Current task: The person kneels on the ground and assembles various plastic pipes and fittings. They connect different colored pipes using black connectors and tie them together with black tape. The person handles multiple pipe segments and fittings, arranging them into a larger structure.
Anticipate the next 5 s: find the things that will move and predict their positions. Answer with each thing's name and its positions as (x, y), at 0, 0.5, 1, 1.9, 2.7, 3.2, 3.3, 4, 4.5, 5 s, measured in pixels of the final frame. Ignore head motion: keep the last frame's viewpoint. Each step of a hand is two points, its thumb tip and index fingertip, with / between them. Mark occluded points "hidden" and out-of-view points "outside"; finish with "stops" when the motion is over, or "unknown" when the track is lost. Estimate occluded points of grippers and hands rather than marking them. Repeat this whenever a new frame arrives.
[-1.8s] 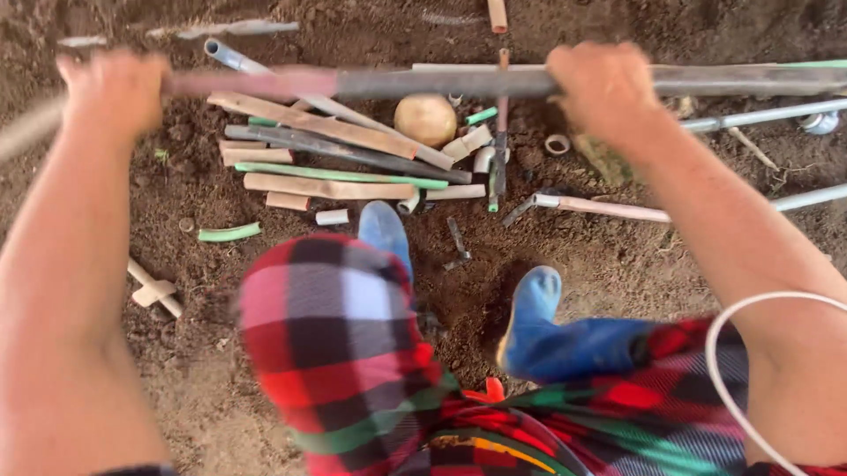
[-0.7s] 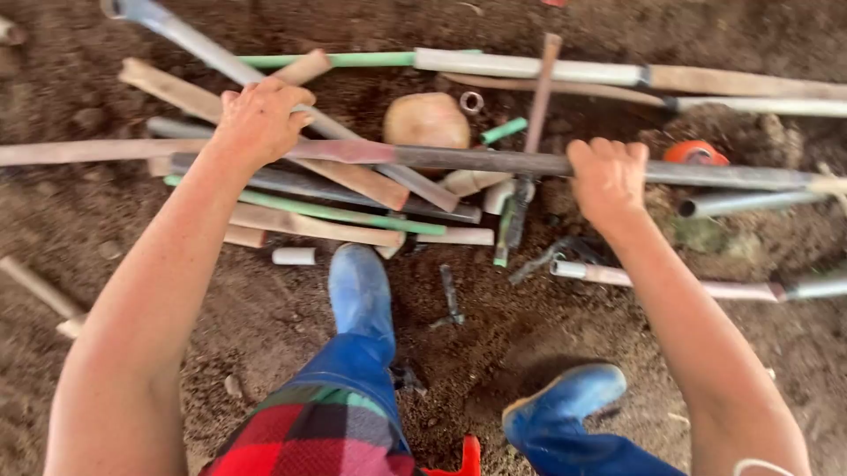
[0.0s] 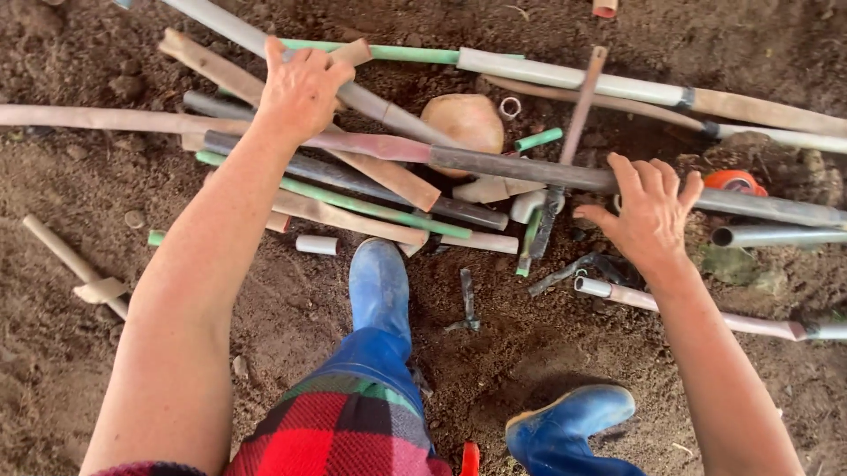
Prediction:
long dark gray pipe joined to pink hose: (450, 157) (451, 154) (447, 140) stops
light gray pipe with elbow: (315, 75) (318, 52) stops
short dark gray pipe: (355, 184) (355, 184) (342, 172) (331, 159) (344, 163) (433, 187) (462, 189) (634, 179) (485, 199) (432, 213)
hacksaw blade with black wrapped handle: (568, 152) (568, 152) (568, 152) (568, 152) (568, 152) (568, 152) (568, 152) (568, 152) (568, 152) (576, 122)
left hand: (330, 86)/(343, 81) (329, 57)/(343, 43) (333, 183)/(324, 180) (340, 187)/(337, 186) (351, 193)/(346, 188) (348, 187)/(340, 171) (357, 188)/(342, 156) (441, 188)/(428, 152) (348, 169)/(337, 153) (342, 192)/(329, 180)
right hand: (576, 209)/(615, 156) (584, 183)/(614, 161) (476, 223)/(478, 215) (446, 190)/(452, 187) (475, 224)/(477, 204) (569, 227)/(568, 200) (615, 225)/(610, 199) (773, 246)/(780, 215) (618, 243)/(616, 222) (543, 205)/(576, 188)

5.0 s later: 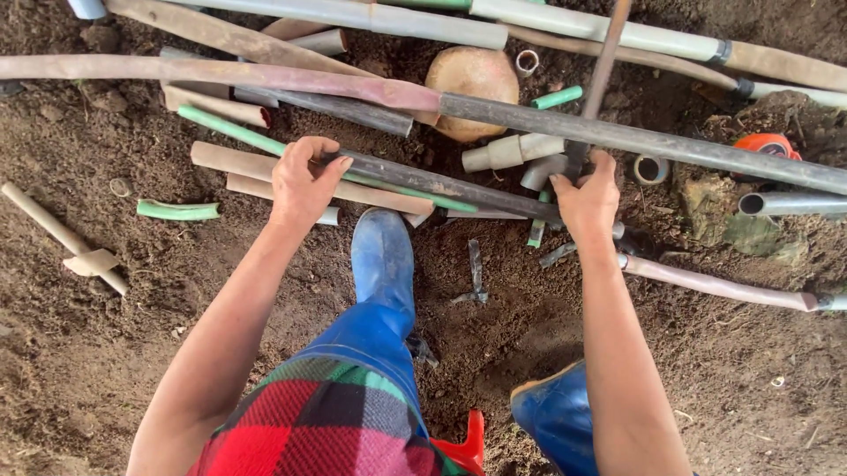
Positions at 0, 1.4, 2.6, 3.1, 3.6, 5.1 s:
long dark gray pipe joined to pink hose: (459, 106) (459, 106) (471, 106) (472, 95) (464, 100) (474, 115)
short dark gray pipe: (443, 186) (358, 209) (317, 163) stops
hacksaw blade with black wrapped handle: (598, 86) (567, 195) (674, 63) (688, 53) (612, 53) (646, 42)
left hand: (346, 164)/(333, 150) (216, 149)/(207, 149) (396, 109)/(390, 77) (402, 103)/(396, 71) (432, 118)/(426, 78) (427, 104)/(413, 105)
right hand: (561, 178)/(597, 160) (568, 259)/(578, 249) (621, 151)/(653, 128) (631, 125)/(665, 105) (620, 141)/(646, 103) (653, 142)/(657, 114)

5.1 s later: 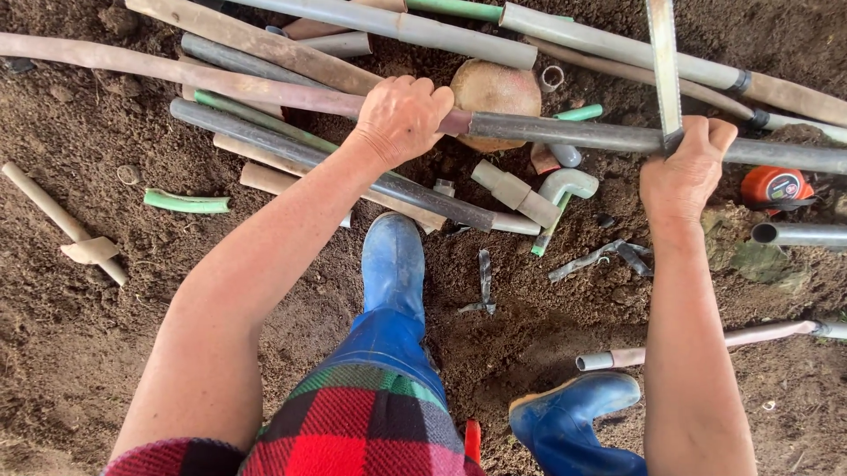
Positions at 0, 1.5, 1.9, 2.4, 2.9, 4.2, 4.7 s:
long dark gray pipe joined to pink hose: (490, 126) (469, 128) (465, 139) (460, 93) (466, 108) (518, 140) (518, 140)
hacksaw blade with black wrapped handle: (664, 66) (653, 78) (635, 85) (636, 81) (605, 83) (793, 348) (837, 293)
pink hose joined to light gray pipe: (807, 327) (807, 327) (807, 327) (807, 327) (807, 327) outside outside
left hand: (444, 112)/(431, 112) (423, 124)/(410, 116) (405, 130)/(399, 125) (417, 78)/(396, 76) (425, 124)/(413, 101) (431, 204)/(425, 196) (426, 201)/(422, 194)
right hand: (666, 165)/(673, 137) (660, 182)/(674, 154) (647, 196)/(662, 164) (646, 172)/(655, 147) (623, 175)/(639, 129) (692, 327)/(700, 339) (716, 271)/(705, 281)

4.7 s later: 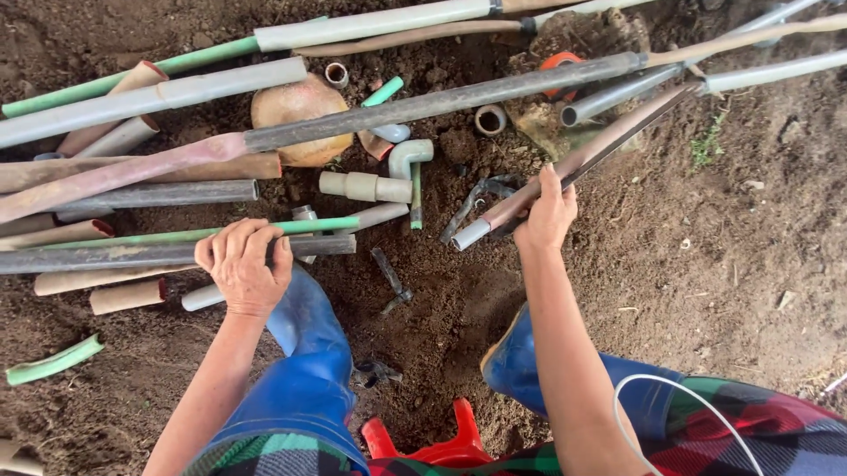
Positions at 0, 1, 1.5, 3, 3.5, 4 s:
short dark gray pipe: (159, 253) (152, 279) stops
hacksaw blade with black wrapped handle: (622, 139) (594, 217) (580, 255) stops
pink hose joined to light gray pipe: (696, 87) (683, 117) outside hidden hidden hidden
black tape strip: (691, 124) (642, 115) (759, 182) outside outside outside
left hand: (285, 236)/(277, 231) (328, 213)/(323, 191) (245, 379)/(247, 304) unknown
right hand: (551, 166)/(550, 179) (565, 200)/(559, 208) (635, 189)/(683, 121) (662, 85)/outside (654, 95)/(721, 11) (698, 91)/(742, 16)

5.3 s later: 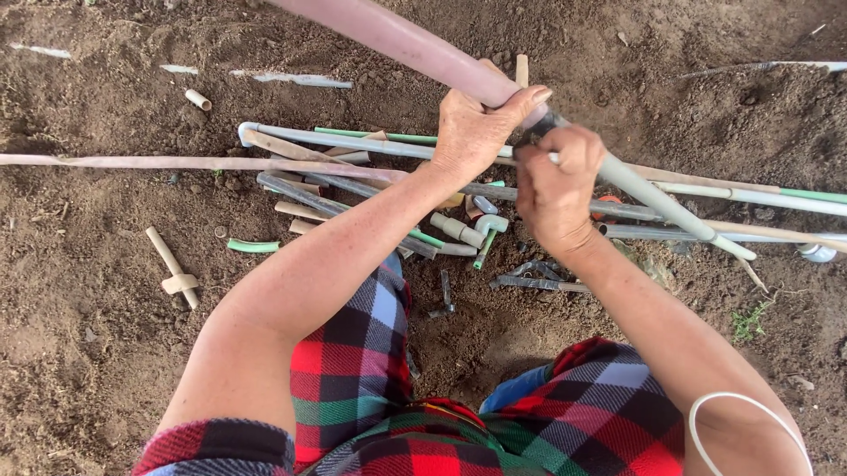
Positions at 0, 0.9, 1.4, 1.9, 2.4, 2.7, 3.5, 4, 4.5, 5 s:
pink hose joined to light gray pipe: (529, 111) (524, 117) (546, 129) (543, 130) (511, 115) (508, 113) (506, 119) (521, 117) stops
black tape strip: (533, 134) (535, 129) (561, 138) (556, 141) (538, 107) (517, 143) (503, 155) (521, 150) (527, 147) (532, 142)
left hand: (543, 95)/(519, 93) (527, 81)/(519, 86) (551, 105)/(538, 102) (548, 116)/(536, 105) (508, 91)/(500, 86) (508, 82)/(500, 82) (510, 81)/(498, 87) (525, 81)/(512, 85) stops
right hand: (543, 148)/(525, 148) (478, 209)/(462, 195) (579, 76)/(555, 124) (532, 107)/(520, 108) (558, 71)/(551, 68) (525, 190)/(495, 190) (479, 223)/(453, 222) (533, 179)/(527, 165) (506, 183)/(503, 185) (519, 167)/(508, 156)

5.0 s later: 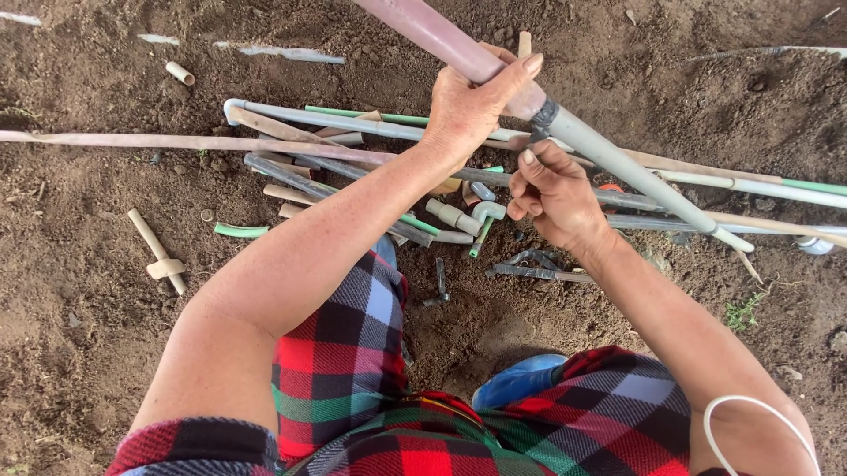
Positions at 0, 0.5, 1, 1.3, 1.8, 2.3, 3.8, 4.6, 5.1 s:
pink hose joined to light gray pipe: (531, 103) (525, 93) (526, 90) (521, 99) (535, 118) (534, 127) (527, 114) (511, 111) (523, 97)
black tape strip: (539, 131) (523, 118) (508, 121) (512, 130) (546, 117) (545, 138) (580, 101) (502, 143) (509, 140)
left hand: (536, 64)/(522, 67) (532, 43)/(514, 56) (530, 43)/(516, 52) (521, 61)/(518, 70) (521, 81)/(525, 100) (538, 100)/(534, 105) (533, 103)/(542, 94) (518, 81)/(519, 80) (526, 66)/(525, 70)
right hand: (524, 158)/(512, 146) (494, 145)/(488, 151) (478, 155)/(475, 162) (494, 154)/(489, 157) (539, 91)/(537, 97) (509, 153)/(503, 152) (598, 86)/(606, 86) (475, 199)/(469, 192) (489, 239)/(477, 261)

